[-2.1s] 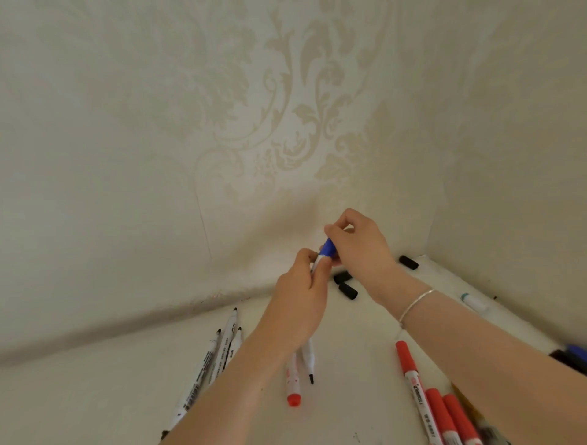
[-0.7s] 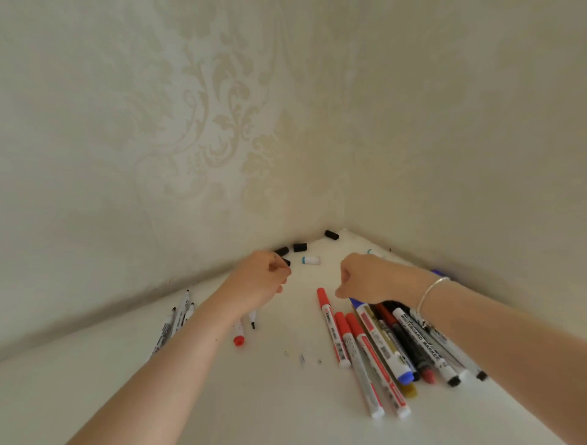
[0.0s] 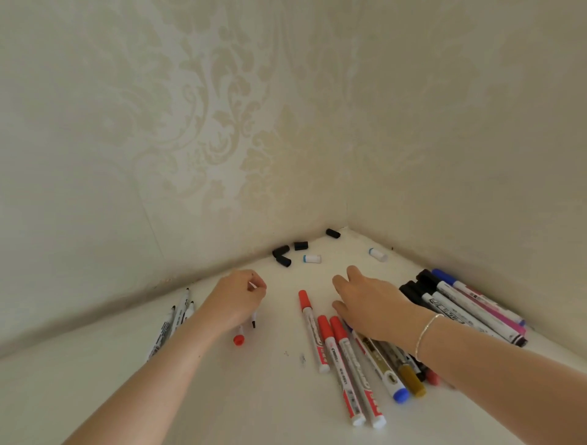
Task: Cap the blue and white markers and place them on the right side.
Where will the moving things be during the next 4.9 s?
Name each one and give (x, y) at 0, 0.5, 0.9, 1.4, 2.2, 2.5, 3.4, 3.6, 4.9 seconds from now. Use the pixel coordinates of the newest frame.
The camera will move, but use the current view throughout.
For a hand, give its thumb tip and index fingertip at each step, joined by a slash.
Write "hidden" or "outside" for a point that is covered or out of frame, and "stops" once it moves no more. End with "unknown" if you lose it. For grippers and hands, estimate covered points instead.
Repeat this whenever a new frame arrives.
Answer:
white dual-tip marker: (253, 317) (253, 317) (249, 305) (269, 259) (263, 250) (264, 250) (286, 216) (299, 221) (287, 216)
white cap with blue end: (312, 259) (312, 259) (302, 247) (301, 208) (274, 216) (266, 212) (255, 202) (268, 216) (254, 219)
white cap with blue end: (377, 254) (377, 254) (377, 254) (377, 254) (377, 254) (377, 254) (377, 254) (370, 249) (321, 210)
left hand: (260, 286)/(268, 289) (319, 315)/(314, 304) (256, 281)/(240, 289) (273, 249)/(276, 254) (266, 236)/(277, 245) (265, 233)/(278, 242) (275, 204)/(279, 210) (291, 215)/(296, 218) (278, 212)/(282, 214)
right hand: (335, 297)/(342, 287) (315, 262)/(307, 248) (303, 246)/(301, 240) (297, 207)/(298, 198) (272, 220)/(274, 211) (268, 218)/(267, 208) (329, 249)/(318, 246) (365, 251)/(362, 238) (318, 210)/(316, 207)

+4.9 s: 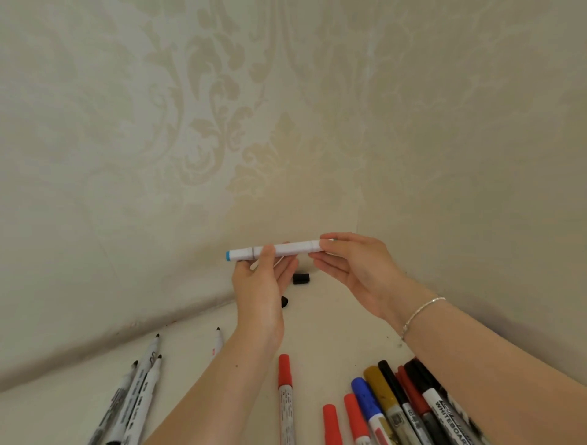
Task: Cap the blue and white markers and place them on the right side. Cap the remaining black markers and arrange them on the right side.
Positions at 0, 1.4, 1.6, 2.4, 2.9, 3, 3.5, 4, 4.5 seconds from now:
white dual-tip marker: (283, 250) outside outside (348, 435) stops
white cap with blue end: (239, 255) outside outside outside stops
white cap with blue end: (326, 245) (353, 400) (347, 427) (333, 384) stops
red-capped marker: (286, 402) outside outside (303, 429) stops
black marker cap: (340, 263) (340, 263) (340, 263) (340, 263) (340, 263) (340, 263) (340, 263) (340, 263) (292, 280)
black marker cap: (275, 286) (275, 286) (275, 286) (275, 286) (268, 288) (266, 289) (243, 327) stops
black marker cap: (301, 278) (301, 278) (301, 278) (301, 278) (283, 282) (278, 284) (254, 321) (258, 334) (258, 334)
left hand: (271, 246)/(277, 246) (293, 399)/(290, 374) (310, 424)/(305, 399) (250, 336)/(253, 310) (203, 331)/(209, 313) (201, 333)/(206, 324) (216, 352)/(204, 361) (195, 338)/(191, 348) (202, 321)/(203, 326)
right hand: (321, 244)/(319, 239) (335, 405)/(340, 385) (334, 411)/(333, 398) (321, 294)/(314, 266) (267, 293)/(272, 285) (262, 295)/(268, 288) (242, 332)/(237, 323) (278, 283)/(278, 285) (325, 273)/(329, 263)

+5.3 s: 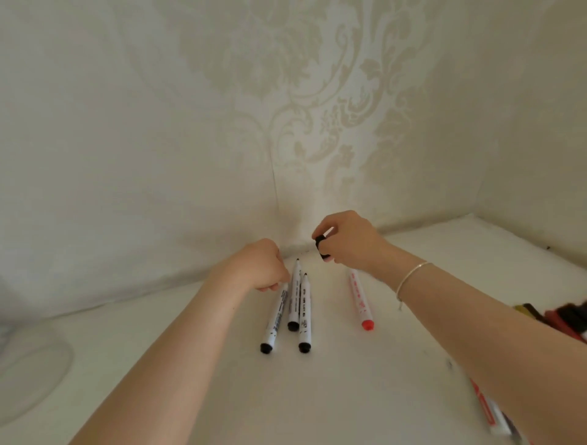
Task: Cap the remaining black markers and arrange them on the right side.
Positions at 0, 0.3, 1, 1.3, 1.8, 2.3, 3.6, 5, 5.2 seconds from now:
black whiteboard marker: (276, 317) (275, 318) (294, 264) (294, 260) (296, 241) (300, 248) (291, 242) (296, 244) (301, 241)
black marker cap: (322, 246) (318, 266) (346, 238) (359, 246) hidden hidden hidden hidden hidden
black marker cap: (367, 263) (367, 263) (367, 263) (367, 263) (365, 259) (364, 255) (354, 230) (329, 223) (329, 222)
left hand: (286, 274)/(282, 274) (288, 291)/(266, 293) (302, 253)/(301, 259) (308, 247)/(310, 254) (308, 228)/(314, 232) (319, 241)/(326, 229) (315, 231)/(321, 226) (319, 233)/(320, 226) (323, 235)/(321, 233)
right hand: (323, 244)/(310, 239) (316, 262)/(317, 251) (354, 227)/(360, 229) (362, 232)/(361, 231) (353, 267)/(357, 264) (368, 255)/(354, 251) (349, 227)/(356, 221) (322, 224)/(323, 204) (319, 224)/(324, 204)

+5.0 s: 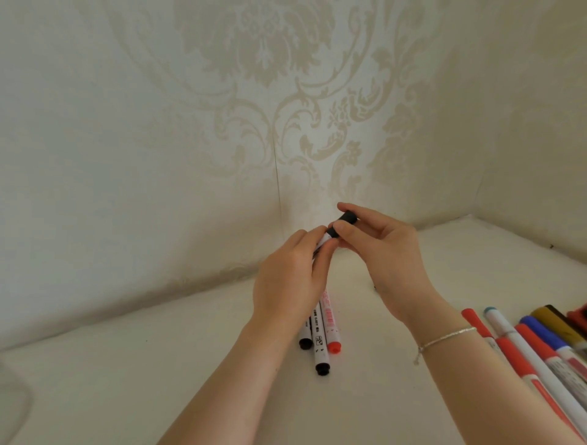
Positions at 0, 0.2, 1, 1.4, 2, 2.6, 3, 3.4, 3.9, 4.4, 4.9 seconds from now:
black whiteboard marker: (317, 247) (321, 244) (313, 244) (312, 241) (293, 272) (280, 279) (296, 275) (299, 271) (283, 256) (288, 264) (276, 255)
black whiteboard marker: (319, 336) (319, 336) (319, 336) (319, 336) (319, 336) (319, 336) (319, 336) (318, 314) (297, 257) (296, 254) (288, 246)
black marker cap: (342, 224) (342, 223) (336, 210) (338, 207) (346, 177) (347, 239) (359, 237) (360, 223) (343, 199) (331, 207) (311, 192)
left hand: (336, 235)/(331, 228) (339, 237)/(332, 235) (331, 227)/(341, 232) (329, 228)/(328, 238) (314, 222)/(333, 223) (308, 269)/(308, 269) (321, 291)/(303, 297) (327, 285)/(304, 291) (315, 233)/(321, 245) (315, 231)/(320, 237) (307, 220)/(306, 232)
right hand: (338, 224)/(337, 203) (334, 225)/(337, 202) (322, 202)/(345, 217) (311, 207)/(337, 223) (327, 193)/(346, 194) (334, 249)/(345, 252) (355, 251)/(350, 249) (356, 219)/(361, 224) (339, 196)/(342, 202) (325, 205)/(327, 212) (301, 190)/(303, 203)

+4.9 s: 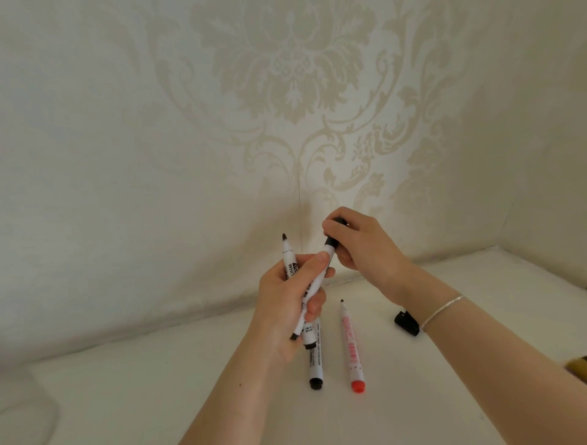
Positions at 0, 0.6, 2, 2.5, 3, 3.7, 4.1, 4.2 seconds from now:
black whiteboard marker: (297, 289) (307, 293) (315, 273) (333, 291) (332, 295) (322, 275) (314, 269) (310, 268)
black whiteboard marker: (312, 290) (313, 288) (317, 295) (334, 332) (346, 327) stops
black marker cap: (336, 233) (340, 234) (361, 279) (371, 322) stops
black marker cap: (406, 324) (406, 324) (406, 324) (406, 324) (413, 317) (343, 257) (332, 254) (328, 252)
left hand: (330, 257)/(327, 267) (329, 253)/(338, 260) (320, 276)/(325, 268) (347, 309)/(326, 305) (354, 312)/(327, 316) (334, 272)/(332, 292) (337, 264)/(334, 283) (332, 262)/(331, 283)
right hand: (323, 223)/(325, 237) (327, 222)/(330, 237) (349, 274)/(372, 275) (361, 317)/(399, 310) (399, 321)/(404, 303) (344, 260)/(342, 249) (334, 258)/(331, 248) (329, 256)/(327, 247)

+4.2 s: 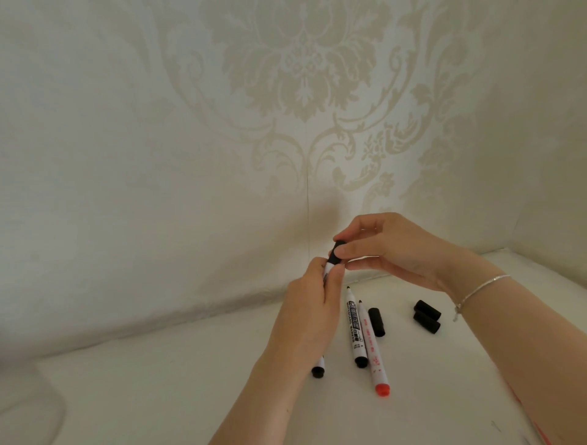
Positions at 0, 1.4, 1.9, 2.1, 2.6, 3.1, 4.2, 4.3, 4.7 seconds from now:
pink-printed marker with red end: (372, 349) (372, 349) (372, 349) (372, 349) (372, 349) (380, 350) (361, 296) (360, 296) (349, 280)
black whiteboard marker: (327, 273) outside outside outside hidden hidden hidden hidden hidden
black marker cap: (337, 252) outside hidden hidden hidden hidden hidden hidden hidden
black marker cap: (427, 322) (427, 322) (427, 322) (427, 322) (418, 313) (417, 322) (395, 256) (394, 254) (402, 259)
left hand: (340, 263)/(339, 284) (492, 317)/(511, 324) (431, 311)/(434, 298) (404, 301)/(409, 287) (385, 332)/(368, 317) (380, 322)/(373, 333) (368, 274)/(379, 293) (368, 274)/(380, 293) (349, 268)/(362, 284)
right hand: (338, 257)/(335, 247) outside outside/(573, 338) (518, 318)/(487, 284) (418, 317)/(414, 300) (414, 341)/(417, 318) (388, 247)/(395, 244) (388, 245)/(398, 243) (387, 244)/(390, 253)

